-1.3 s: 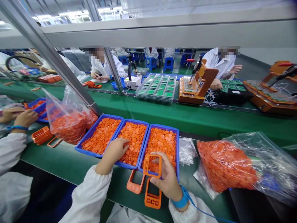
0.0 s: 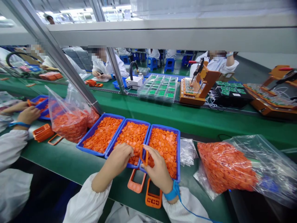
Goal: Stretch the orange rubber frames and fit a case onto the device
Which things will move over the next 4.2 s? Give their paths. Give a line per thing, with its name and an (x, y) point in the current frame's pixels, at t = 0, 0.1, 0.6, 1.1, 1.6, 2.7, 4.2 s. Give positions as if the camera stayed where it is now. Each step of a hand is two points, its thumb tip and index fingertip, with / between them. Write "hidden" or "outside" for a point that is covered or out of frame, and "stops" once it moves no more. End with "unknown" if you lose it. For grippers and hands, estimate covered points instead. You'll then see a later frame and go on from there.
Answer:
orange plastic case frame: (144, 155) (144, 156) (141, 156) (144, 156) (147, 154) (150, 157) (150, 159)
small orange button piece: hidden hidden hidden hidden hidden (133, 150) (137, 155)
left hand: (130, 152)/(131, 158) (129, 151)/(130, 157) (127, 152)/(129, 158) (129, 152)/(129, 158) (133, 151)/(134, 154) (133, 146)/(130, 156) (138, 152)/(138, 154)
right hand: (142, 165)/(141, 147) (143, 164)/(141, 147) (140, 165)/(139, 148) (141, 165)/(141, 148) (145, 163)/(147, 144) (146, 166)/(153, 147) (148, 170)/(153, 148)

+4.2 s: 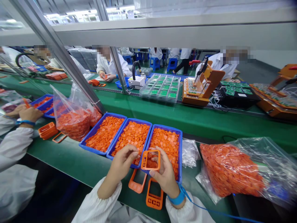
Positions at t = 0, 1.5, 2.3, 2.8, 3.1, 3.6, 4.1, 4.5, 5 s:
orange plastic case frame: (151, 160) (150, 181) (151, 194) (164, 158) (162, 159) (160, 161) (159, 161) (158, 161) (157, 165)
left hand: (139, 152)/(139, 154) (143, 153)/(146, 148) (159, 151)/(159, 155) (149, 155)/(152, 156) (152, 165)/(156, 167) (151, 166)/(155, 167) (152, 172)/(155, 164) (150, 169)/(153, 165) (149, 174)/(155, 170)
right hand: (149, 170)/(155, 148) (154, 209)/(150, 163) outside/(143, 173) (170, 165)/(168, 147) (166, 168)/(167, 148) (163, 172)/(163, 151) (163, 171)/(164, 150) (162, 171)/(163, 149) (163, 171)/(158, 149)

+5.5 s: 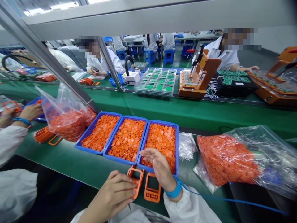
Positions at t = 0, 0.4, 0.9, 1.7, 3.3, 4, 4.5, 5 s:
orange plastic case frame: (153, 188) (153, 188) (153, 188) (156, 189) (143, 185) (153, 157) (154, 155) (161, 156)
left hand: (134, 196)/(137, 193) (140, 191)/(141, 186) (158, 201)/(157, 197) (158, 203)/(155, 190) (143, 211)/(143, 204) (108, 130)/(109, 127) (110, 132)/(111, 130) (107, 127)/(108, 127)
right hand: (153, 158)/(145, 152) (155, 156)/(148, 152) (160, 151)/(155, 150) (163, 149)/(160, 148) (166, 176)/(162, 158) (158, 151)/(153, 141) (161, 149)/(155, 141) (168, 150)/(162, 142)

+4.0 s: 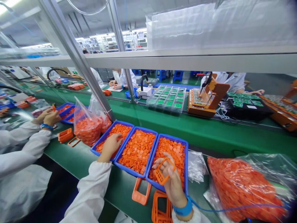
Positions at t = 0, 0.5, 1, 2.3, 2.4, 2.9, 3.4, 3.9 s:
orange plastic case frame: (164, 171) (165, 169) (171, 171) (162, 181) (161, 182) (166, 172) stops
left hand: (121, 138)/(122, 136) (122, 140)/(123, 139) (120, 135)/(121, 135) (159, 166)/(161, 172) (159, 167)/(161, 172) (140, 151)/(141, 153) (142, 151)/(143, 151) (142, 150)/(143, 153)
right hand: (170, 165)/(165, 155) (172, 164)/(166, 154) (179, 166)/(172, 157) (157, 198)/(163, 173) (155, 199)/(162, 173) (166, 183)/(170, 160) (169, 179)/(170, 158) (168, 178)/(171, 158)

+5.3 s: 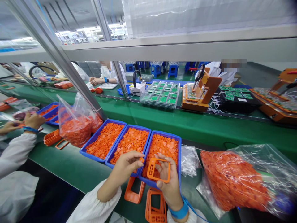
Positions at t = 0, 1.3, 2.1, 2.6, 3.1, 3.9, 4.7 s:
orange plastic case frame: (159, 170) (167, 160) (169, 163) (166, 165) (166, 165) (165, 167) (159, 173)
small orange button piece: hidden hidden hidden (150, 160) (151, 162) (152, 166) hidden
left hand: (144, 163)/(145, 159) (151, 159)/(153, 160) (149, 157)/(155, 157) (150, 163)/(152, 159) (151, 164)/(154, 161) (151, 166)/(152, 165) (154, 172)/(153, 160)
right hand: (159, 182)/(164, 159) (163, 166)/(170, 154) (168, 175)/(173, 156) (164, 178)/(171, 156) (163, 179)/(171, 157) (161, 180)/(169, 159) (152, 192)/(161, 170)

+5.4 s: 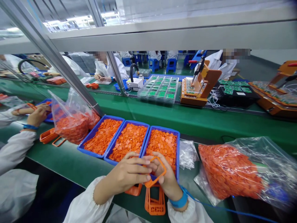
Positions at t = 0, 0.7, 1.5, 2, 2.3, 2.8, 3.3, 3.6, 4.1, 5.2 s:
orange plastic case frame: (154, 172) (132, 187) (133, 184) stops
orange plastic case frame: (155, 200) (155, 200) (155, 200) (154, 196) (155, 208) (150, 173) (151, 171) (151, 171) (149, 167) (146, 172)
left hand: (144, 182)/(150, 184) (135, 202)/(136, 196) outside/(157, 213) (158, 205)/(159, 201) (157, 219)/(158, 214) (136, 172)/(141, 168) (111, 133)/(111, 133) (109, 131)/(110, 130) (127, 147)/(128, 148) (143, 166)/(142, 171)
right hand: (161, 182)/(152, 154) (164, 159)/(157, 154) (163, 159)/(157, 155) (164, 159)/(158, 156) (165, 159)/(159, 156) (157, 175)/(150, 158) (159, 172)/(151, 157) (156, 174)/(151, 157) (149, 182)/(152, 153) (146, 192)/(147, 159)

